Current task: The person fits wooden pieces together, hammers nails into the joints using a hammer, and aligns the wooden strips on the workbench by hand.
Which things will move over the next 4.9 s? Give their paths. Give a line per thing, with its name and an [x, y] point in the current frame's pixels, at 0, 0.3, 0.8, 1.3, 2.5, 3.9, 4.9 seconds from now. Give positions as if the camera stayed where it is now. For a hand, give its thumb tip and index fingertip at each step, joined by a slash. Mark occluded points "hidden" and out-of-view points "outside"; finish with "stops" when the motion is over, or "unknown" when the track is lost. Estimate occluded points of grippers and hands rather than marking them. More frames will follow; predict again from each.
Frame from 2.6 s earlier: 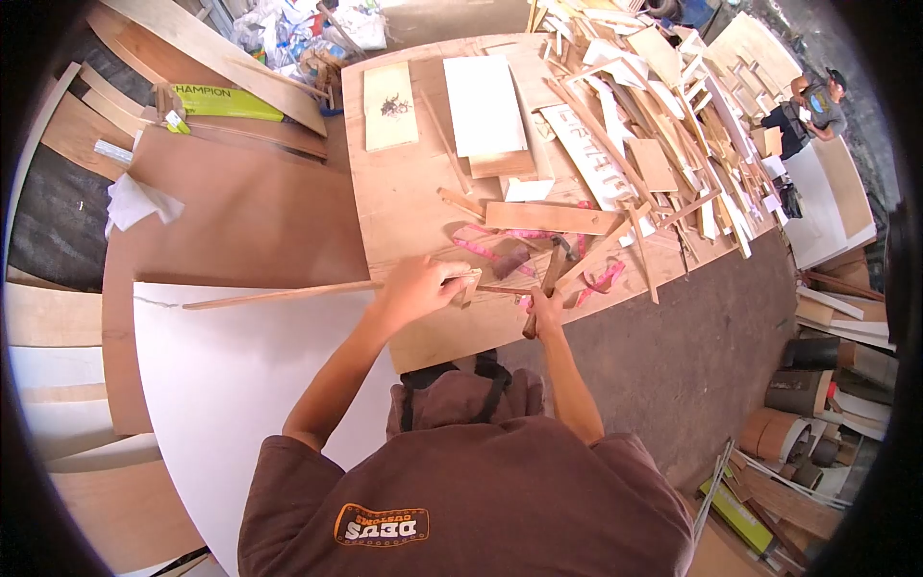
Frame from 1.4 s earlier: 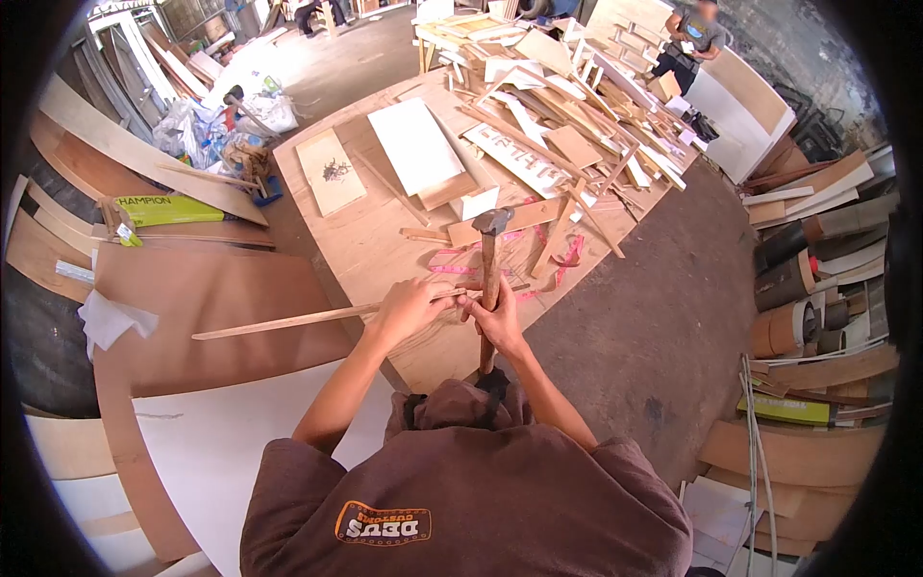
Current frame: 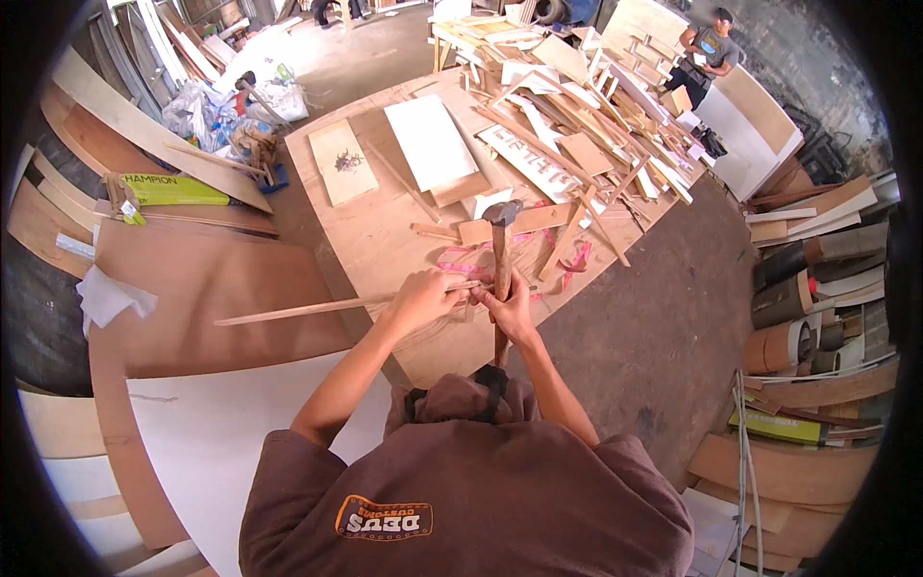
claw hammer with wooden handle: [502, 274] [500, 272] [496, 273] [497, 273] [501, 273] [544, 305] [531, 292]
long thin wooden strip: [349, 303] [349, 303] [345, 292] [343, 289] [341, 286] [330, 290] [325, 284]
right hand: [474, 289]/[486, 272] [472, 289]/[484, 272] [469, 290]/[482, 275] [471, 288]/[482, 274] [477, 290]/[485, 273] [521, 294]/[527, 279] [512, 282]/[517, 268]

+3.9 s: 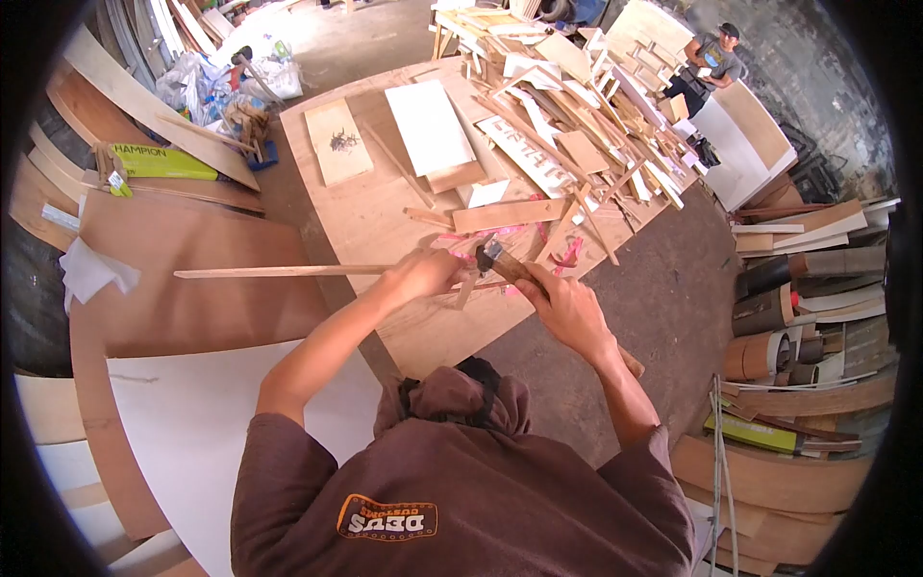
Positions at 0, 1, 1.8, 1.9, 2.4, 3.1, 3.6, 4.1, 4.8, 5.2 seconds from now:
claw hammer with wooden handle: [545, 296] [534, 282] stops
right hand: [524, 284]/[529, 269] [516, 271]/[521, 258] [517, 278]/[522, 262] [515, 279]/[520, 263] [511, 282]/[521, 270] [510, 273]/[517, 262] stops

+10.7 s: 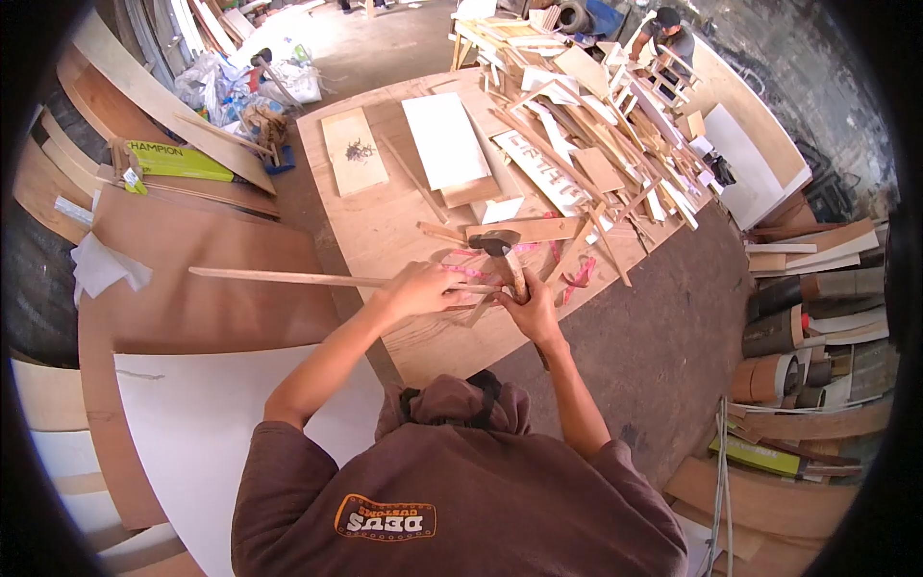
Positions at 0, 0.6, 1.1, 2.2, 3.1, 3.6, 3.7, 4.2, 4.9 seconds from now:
claw hammer with wooden handle: [522, 288] [533, 293] [558, 315] [537, 293] [558, 320] [543, 301] [545, 302] [546, 270] [528, 248]
long thin wooden strip: [343, 280] [333, 288] [338, 289] [339, 298] [341, 311] [340, 313] [340, 309] [360, 268] [384, 254]
short wooden piece: [482, 307] [478, 305] [481, 306] [478, 306] [480, 308] [478, 307] [476, 304] [497, 286] [508, 284]
left hand: [468, 296]/[460, 287] [455, 294]/[454, 284] [457, 296]/[453, 291] [456, 297]/[453, 289] [462, 301]/[453, 298] [461, 295]/[456, 288] [460, 289]/[458, 281] [489, 260]/[490, 251] [493, 271]/[480, 258]
right hand: [497, 296]/[508, 270] [521, 299]/[532, 289] [536, 307]/[546, 283] [532, 282]/[543, 270] [533, 309]/[544, 282] [534, 296]/[551, 282] [526, 291]/[542, 281] [529, 253]/[536, 241] [518, 265]/[516, 246]

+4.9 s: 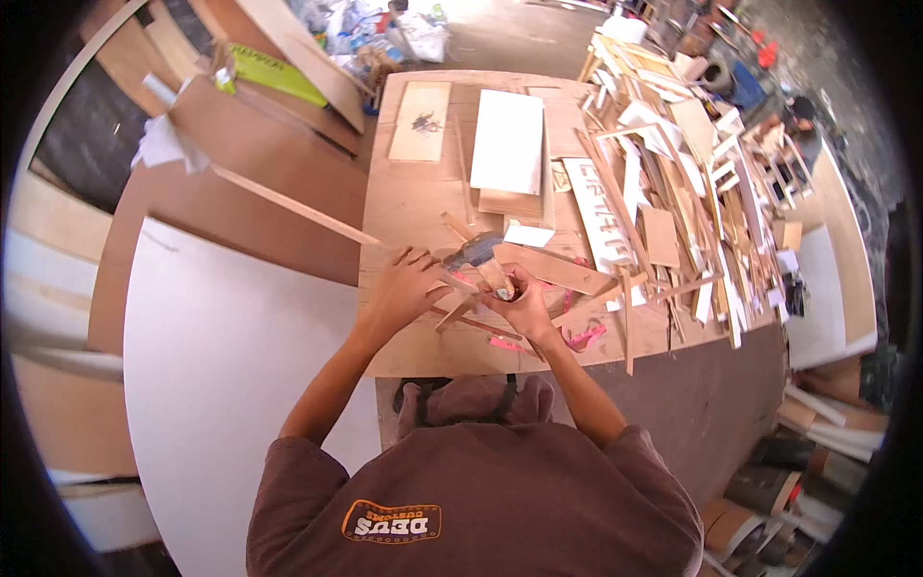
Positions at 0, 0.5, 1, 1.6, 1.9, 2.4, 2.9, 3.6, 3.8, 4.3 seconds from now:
claw hammer with wooden handle: [500, 286] [501, 300] [506, 303] [511, 323] [511, 360] [500, 366] [487, 355] [485, 361] [479, 348] [481, 352]
long thin wooden strip: [346, 231] [323, 274] [320, 280] [311, 267] [315, 263] [309, 267] [305, 277] stops
left hand: [448, 291]/[441, 273] [447, 304]/[442, 290] [468, 310]/[465, 299] [452, 310]/[453, 302] [454, 310]/[454, 303] [447, 307]/[447, 300] [447, 308]/[447, 302] [444, 303]/[445, 299] stops
right hand: [481, 298]/[488, 277] [479, 311]/[482, 288] [482, 310]/[492, 293] [490, 319]/[515, 303] [485, 344]/[511, 319] [474, 349]/[493, 317] [471, 334]/[495, 304] [465, 338]/[486, 305] [466, 329]/[494, 299] [464, 328]/[486, 297]

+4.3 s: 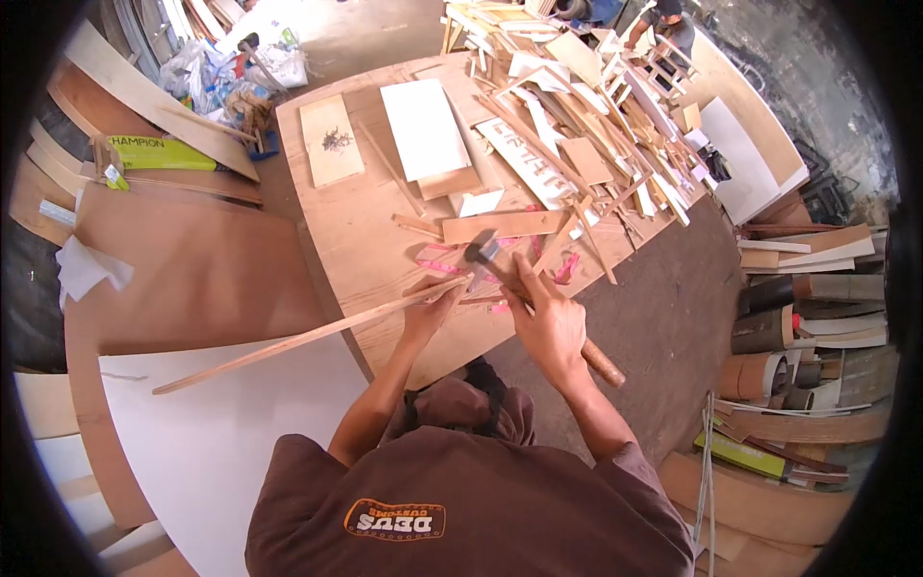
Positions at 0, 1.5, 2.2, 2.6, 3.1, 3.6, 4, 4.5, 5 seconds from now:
claw hammer with wooden handle: [538, 304] [497, 288] [510, 293] [516, 296] [521, 303] [558, 309] [549, 326] stops
long thin wooden strip: [313, 335] [343, 234] [343, 231] [347, 228] [353, 226] [352, 234] [345, 242] [338, 248] [331, 255]
left hand: [460, 285]/[456, 281] [470, 302]/[476, 289] [478, 290]/[484, 278] [483, 293]/[484, 280] [486, 296]/[481, 279] [484, 295]/[484, 282] [480, 296]/[479, 280] [474, 291]/[475, 279] [475, 290]/[475, 278]
right hand: [511, 292]/[521, 256] [480, 297]/[491, 276] [486, 290]/[497, 270] [493, 292]/[502, 278] [495, 295]/[508, 280] [541, 298]/[559, 277] [528, 314]/[541, 277] [528, 313]/[540, 272] [519, 314]/[525, 274]

